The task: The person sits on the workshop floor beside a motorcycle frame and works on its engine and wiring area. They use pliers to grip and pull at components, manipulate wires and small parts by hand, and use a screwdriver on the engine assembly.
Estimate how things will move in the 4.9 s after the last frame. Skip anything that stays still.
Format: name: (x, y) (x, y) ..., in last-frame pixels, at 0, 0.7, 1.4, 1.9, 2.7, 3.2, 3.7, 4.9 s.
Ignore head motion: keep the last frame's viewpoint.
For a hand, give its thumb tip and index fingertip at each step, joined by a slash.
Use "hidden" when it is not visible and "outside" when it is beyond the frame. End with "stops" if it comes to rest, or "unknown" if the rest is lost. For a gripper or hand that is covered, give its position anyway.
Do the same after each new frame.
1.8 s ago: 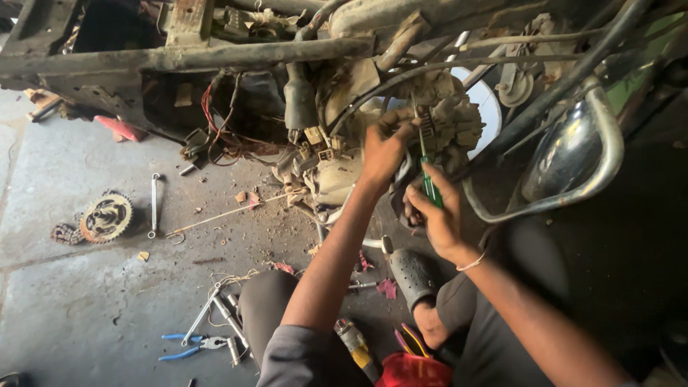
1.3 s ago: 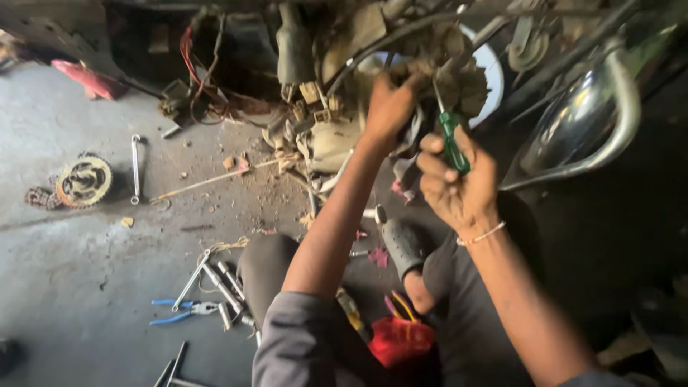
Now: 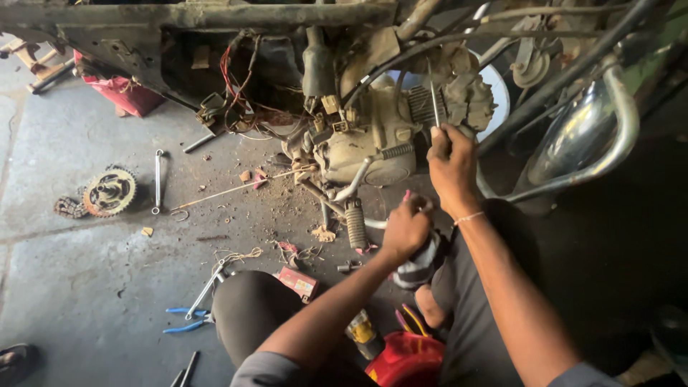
green-handled screwdriver: (437, 118) (442, 129) (432, 134) (427, 139) (434, 135) stops
black-and-white checked rag: (421, 261) (414, 315) stops
left hand: (427, 208)/(424, 204) (424, 199)/(427, 197) (436, 125)/(443, 126) (426, 142)/(438, 124) (434, 135)/(441, 116) (437, 138)/(443, 113) (443, 136)/(449, 109) (441, 133)/(447, 122)
right hand: (433, 128)/(431, 134) (437, 147)/(445, 131) (455, 150)/(451, 146) (421, 166)/(433, 158) (437, 159)/(453, 146) (431, 162)/(431, 149) (441, 156)/(463, 138) (440, 161)/(442, 141)

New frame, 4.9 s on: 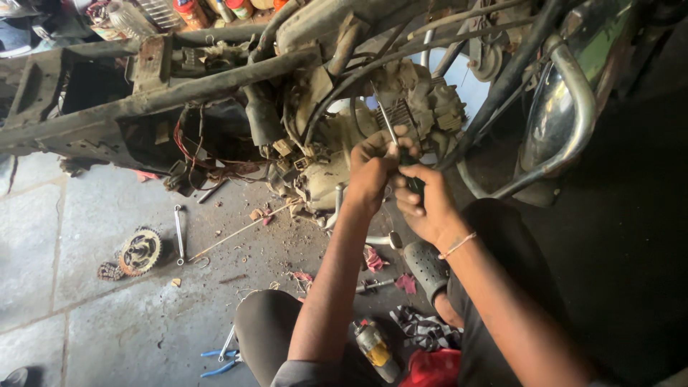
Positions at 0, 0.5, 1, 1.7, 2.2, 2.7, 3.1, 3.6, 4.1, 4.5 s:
green-handled screwdriver: (397, 145) (402, 137) (400, 147) (403, 146) (403, 139) (410, 133) (407, 129) (450, 121) (416, 232) (384, 336)
left hand: (400, 145)/(405, 132) (400, 141)/(405, 133) (409, 148)/(407, 131) (407, 141)/(407, 118) (403, 146)/(406, 124) (413, 135)/(413, 120) (410, 134)/(414, 125) (386, 127)/(388, 121) (360, 192)/(373, 211) (252, 359)/(248, 360)
right hand: (401, 173)/(403, 152) (408, 172)/(430, 138) (406, 168)/(425, 144) (411, 167)/(430, 139) (409, 168)/(415, 149) (417, 167)/(427, 143) (422, 161)/(427, 138) (460, 130)/(462, 120) (424, 236)/(412, 207) (396, 365)/(381, 339)

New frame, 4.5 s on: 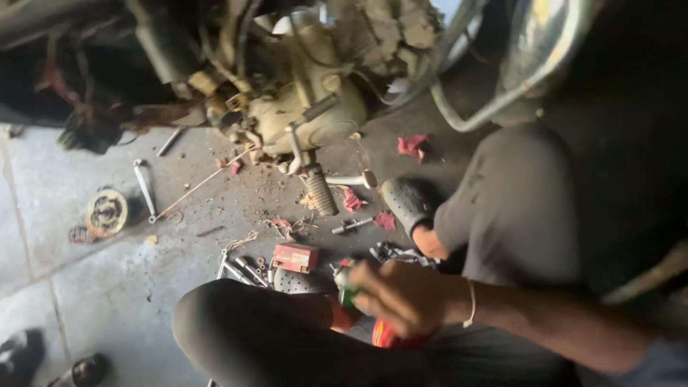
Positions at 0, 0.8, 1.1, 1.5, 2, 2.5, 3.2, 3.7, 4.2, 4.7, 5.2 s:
green-handled screwdriver: (346, 282) (343, 224) (358, 233) (358, 229) (407, 27) (404, 28) (402, 17) (395, 22) (388, 28) (382, 33) (379, 22)
left hand: (185, 332)/(181, 333) (314, 248)/(313, 232) (324, 252)/(331, 234) (343, 242)/(351, 224) (339, 210)/(331, 180) (347, 24)/(345, 25) (345, 25)/(343, 17) (333, 21)/(335, 34) (337, 14)/(345, 27) (352, 10)/(352, 19) (338, 15)/(331, 24)
right hand: (358, 309)/(343, 286) (373, 225)/(367, 216) (379, 242)/(382, 238) (395, 239)/(386, 238) (418, 32)/(423, 36) (411, 41)/(421, 33) (418, 21)/(424, 14) unknown

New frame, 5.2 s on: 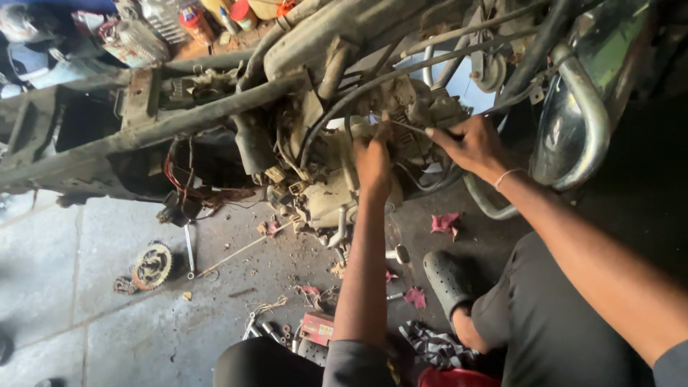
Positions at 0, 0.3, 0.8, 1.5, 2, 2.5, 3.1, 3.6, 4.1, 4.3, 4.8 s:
green-handled screwdriver: (419, 130) (420, 130) (424, 133) (422, 116) (432, 86) (429, 99) (431, 100) (429, 100) hidden hidden hidden
left hand: (385, 123)/(377, 127) (384, 120)/(383, 127) (385, 119)/(389, 130) (379, 128)/(386, 129) (396, 187)/(399, 155) (407, 182)/(396, 173) (403, 171)/(394, 168) (405, 176)/(392, 163) (401, 183)/(397, 175) (402, 176)/(397, 170) (400, 170)/(396, 168)
right hand: (423, 130)/(446, 142) (426, 128)/(440, 136) (428, 130)/(451, 150) (432, 114)/(445, 114) (440, 65)/(454, 64) (430, 76)/(456, 95) (430, 64)/(443, 76) (432, 73)/(440, 75) (428, 71)/(429, 71) (428, 71)/(433, 72) (422, 103)/(427, 95)

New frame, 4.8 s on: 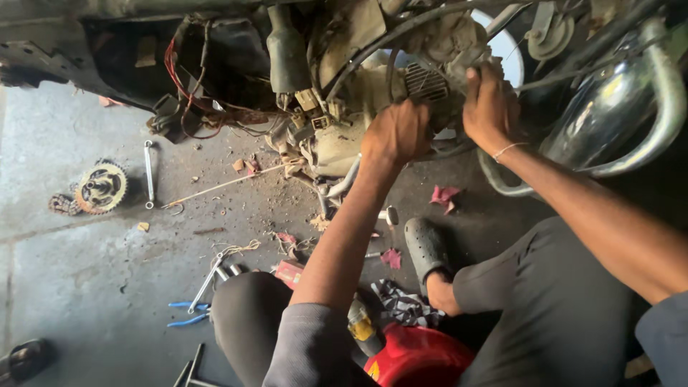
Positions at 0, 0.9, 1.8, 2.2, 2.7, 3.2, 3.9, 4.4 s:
green-handled screwdriver: hidden (440, 86) (386, 129) (369, 110) (353, 92) (390, 119) (356, 112) (419, 122)
left hand: (422, 128)/(418, 125) (415, 107)/(413, 81) (394, 75)/(403, 81) (376, 86)/(387, 87) (380, 87)/(387, 82) (393, 89)/(395, 86) (377, 91)/(378, 79) (393, 82)/(386, 80)
right hand: (472, 56)/(476, 48) (446, 109)/(446, 100) (380, 117)/(380, 100) (357, 105)/(360, 93) (344, 66)/(331, 77) (389, 93)/(385, 105) (350, 79)/(341, 103) (410, 124)/(408, 141)

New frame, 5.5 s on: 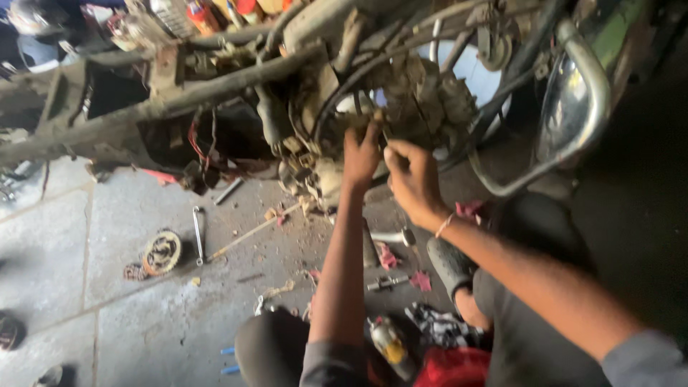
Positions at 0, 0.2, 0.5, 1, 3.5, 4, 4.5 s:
green-handled screwdriver: (387, 142) (381, 149) (382, 145) (387, 138) (388, 128) (383, 118) (400, 115)
right hand: (384, 153)/(382, 151) (377, 151)/(376, 147) (379, 152)/(377, 149) (385, 148)/(383, 146) (385, 133)/(393, 146) (381, 124)/(390, 130) (397, 122)/(406, 126)

